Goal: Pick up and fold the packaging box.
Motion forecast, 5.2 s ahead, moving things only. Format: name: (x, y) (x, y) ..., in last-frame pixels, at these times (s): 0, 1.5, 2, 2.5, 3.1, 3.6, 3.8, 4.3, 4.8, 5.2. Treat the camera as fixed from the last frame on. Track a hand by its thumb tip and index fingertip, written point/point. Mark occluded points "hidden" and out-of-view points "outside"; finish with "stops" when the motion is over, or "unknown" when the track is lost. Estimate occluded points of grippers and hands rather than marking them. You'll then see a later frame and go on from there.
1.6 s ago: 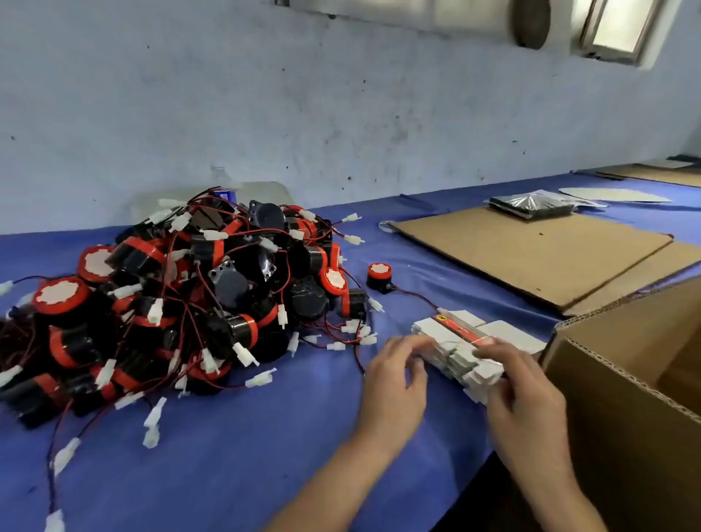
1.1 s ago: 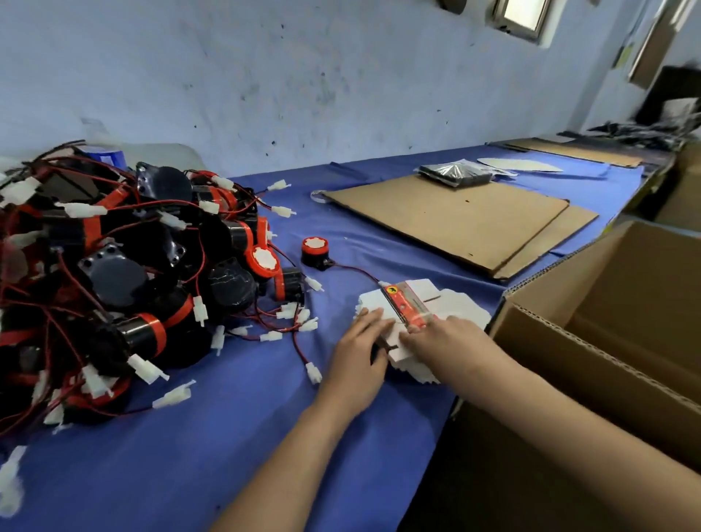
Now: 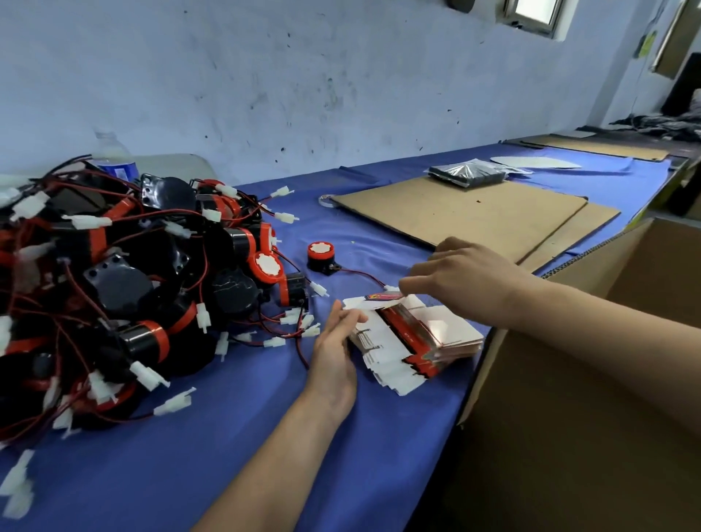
red and white packaging box: (386, 299) (31, 396) (77, 408) (77, 436) (75, 480) (93, 483) (98, 483) (38, 504) (42, 525) outside
stack of flat packaging boxes: (411, 349) (377, 358) stops
left hand: (359, 309)/(368, 311) (82, 393)/(145, 346) (108, 439)/(159, 351) (133, 431)/(137, 346) (237, 462)/(165, 357) (230, 467)/(156, 355) (243, 473)/(152, 352) (237, 471)/(154, 350) (238, 487)/(156, 357) (233, 469)/(214, 400)
right hand: (433, 277)/(387, 287) (140, 375)/(203, 270) (139, 448)/(247, 302) (194, 436)/(245, 307) (244, 379)/(216, 328) (192, 428)/(194, 389) (199, 426)/(206, 428) (198, 433)/(184, 344) (208, 426)/(169, 383) (214, 417)/(217, 362)

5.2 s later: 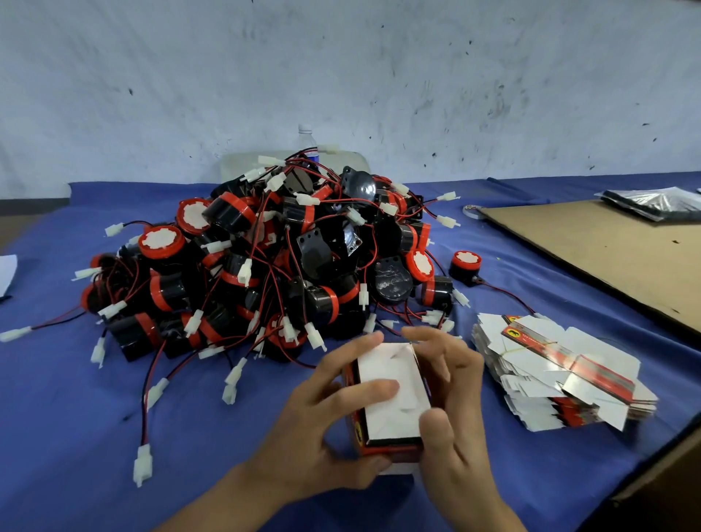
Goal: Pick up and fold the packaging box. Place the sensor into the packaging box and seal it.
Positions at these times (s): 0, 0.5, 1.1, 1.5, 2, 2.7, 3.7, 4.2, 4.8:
red and white packaging box: (389, 406) (385, 404) (419, 408) (408, 402) (376, 347) (376, 347) (381, 369) (373, 368) (381, 367)
black and red wired sensor: (315, 304) (315, 304) (315, 304) (317, 305) (301, 321) (383, 414) (445, 354) (427, 388) (383, 367)
left hand: (398, 434)/(397, 369) (398, 444)/(386, 372) (316, 342)/(323, 304) (295, 357)/(319, 339) (323, 338)/(290, 296) (380, 443)/(383, 354) (364, 385)/(336, 305) (394, 411)/(355, 311) (389, 413)/(348, 313)
right hand: (420, 383)/(410, 338) (413, 417)/(411, 328) (436, 345)/(388, 396) (421, 360)/(392, 400) (447, 344)/(431, 330) (436, 385)/(444, 317) (447, 366)/(469, 329) (422, 410)/(467, 345) (361, 378)/(392, 334)

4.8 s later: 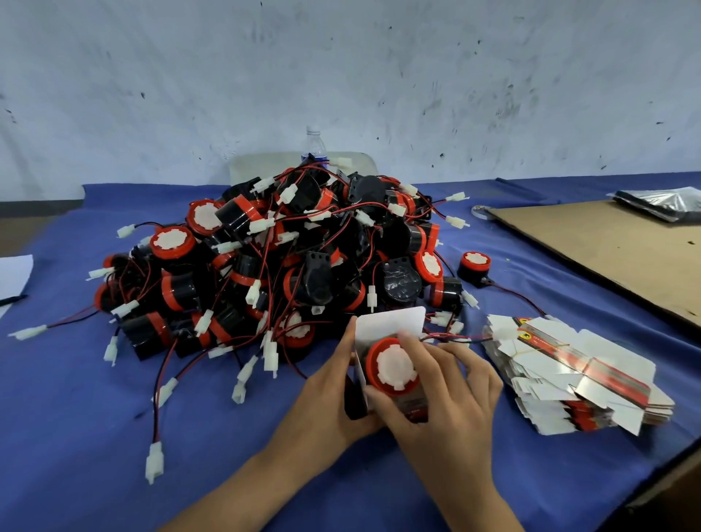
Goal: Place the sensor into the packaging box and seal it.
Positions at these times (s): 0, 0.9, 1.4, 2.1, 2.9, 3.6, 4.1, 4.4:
red and white packaging box: (391, 367) (385, 365) (386, 372) (389, 364) (391, 373) (401, 382) stops
black and red wired sensor: (393, 367) (388, 378) (383, 372) (389, 370) (393, 366) (389, 385) stops
left hand: (398, 414)/(357, 313) (405, 419)/(391, 331) (399, 402)/(388, 350) (391, 409)/(403, 356) (407, 421)/(377, 326) (402, 412)/(391, 372) (405, 419)/(402, 354) (405, 420)/(401, 350)
right hand: (370, 379)/(401, 334) (377, 364)/(386, 353) (468, 328)/(503, 331) (372, 396)/(400, 334) (379, 396)/(393, 359) (463, 341)/(499, 298) (431, 353)/(437, 353) (435, 352)/(436, 351)

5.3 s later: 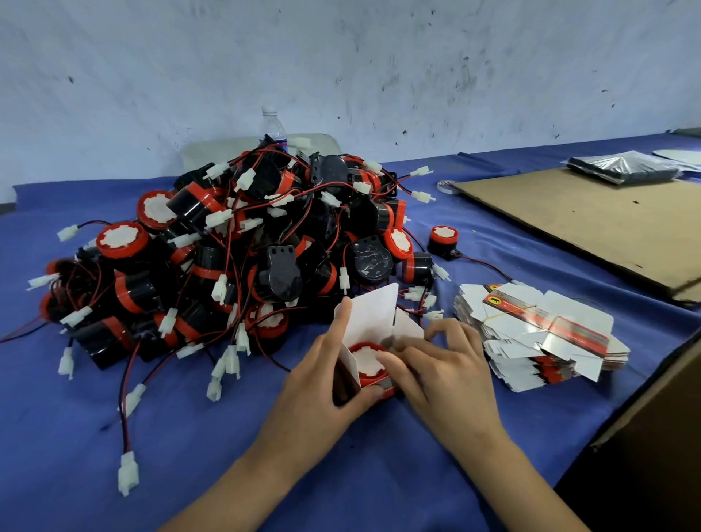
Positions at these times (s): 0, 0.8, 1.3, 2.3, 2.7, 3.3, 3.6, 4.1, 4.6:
red and white packaging box: (372, 353) (377, 346) (403, 360) (380, 367) (393, 376) (398, 374) (393, 374) (390, 371) (389, 381)
left hand: (391, 392)/(346, 299) (346, 370)/(366, 341) (401, 409)/(411, 361) (353, 361)/(355, 350) (362, 361)/(366, 350) (375, 365)/(372, 360) (375, 366)/(366, 369) (372, 385)/(365, 374) (379, 401)/(373, 349)
right hand: (385, 345)/(400, 361) (397, 371)/(390, 328) (441, 303)/(447, 294) (374, 369)/(360, 353) (387, 372)/(398, 374) (390, 379)/(395, 370) (383, 378)/(368, 340) (385, 384)/(366, 348) (377, 409)/(395, 348)

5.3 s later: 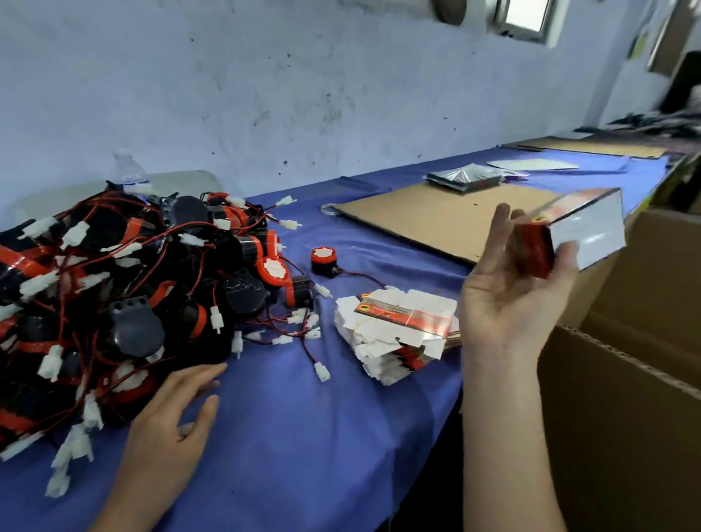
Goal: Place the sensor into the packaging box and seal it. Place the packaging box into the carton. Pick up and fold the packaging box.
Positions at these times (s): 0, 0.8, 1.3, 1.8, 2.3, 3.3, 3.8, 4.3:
red and white packaging box: (403, 316) (394, 315) (406, 291) (405, 291) (407, 287) (245, 327) (237, 335) (191, 391)
left hand: (216, 398)/(232, 371) (216, 400)/(237, 381) (213, 401)/(235, 382) (214, 400)/(236, 383) (305, 344)/(324, 325) (226, 339)/(250, 325) (267, 401)/(250, 372) (246, 400)/(111, 332)
right hand: (558, 232)/(521, 218) (427, 329)/(404, 313) (427, 302)/(408, 287) (438, 311)/(415, 302) (438, 303)/(416, 291) (335, 331)/(301, 334) (226, 349)/(259, 302) (209, 378)/(178, 396)

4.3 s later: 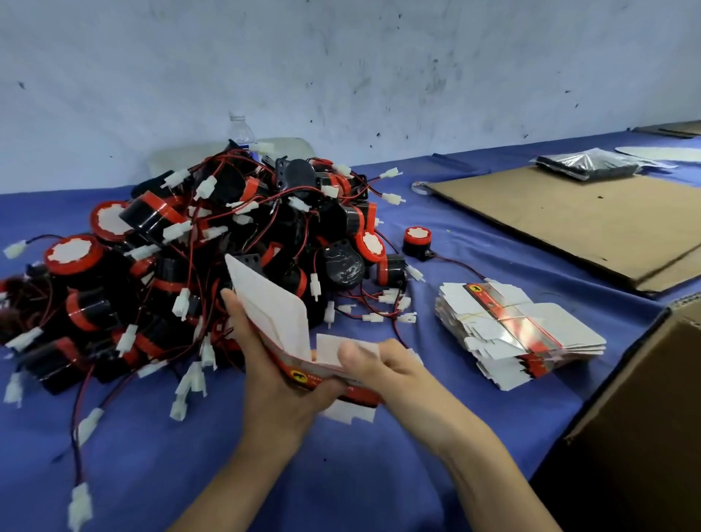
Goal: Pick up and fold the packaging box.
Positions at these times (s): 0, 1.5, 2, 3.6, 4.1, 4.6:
red and white packaging box: (307, 356) (312, 345) (304, 352) (334, 400) (336, 396) (298, 342)
left hand: (350, 375)/(237, 284) (298, 334)/(303, 316) (282, 335)/(296, 308) (303, 322)/(316, 346) (302, 334)/(330, 330) (272, 317)/(312, 313)
right hand: (328, 348)/(296, 360) (341, 329)/(338, 290) (314, 369)/(325, 307) (354, 327)/(325, 325) unknown

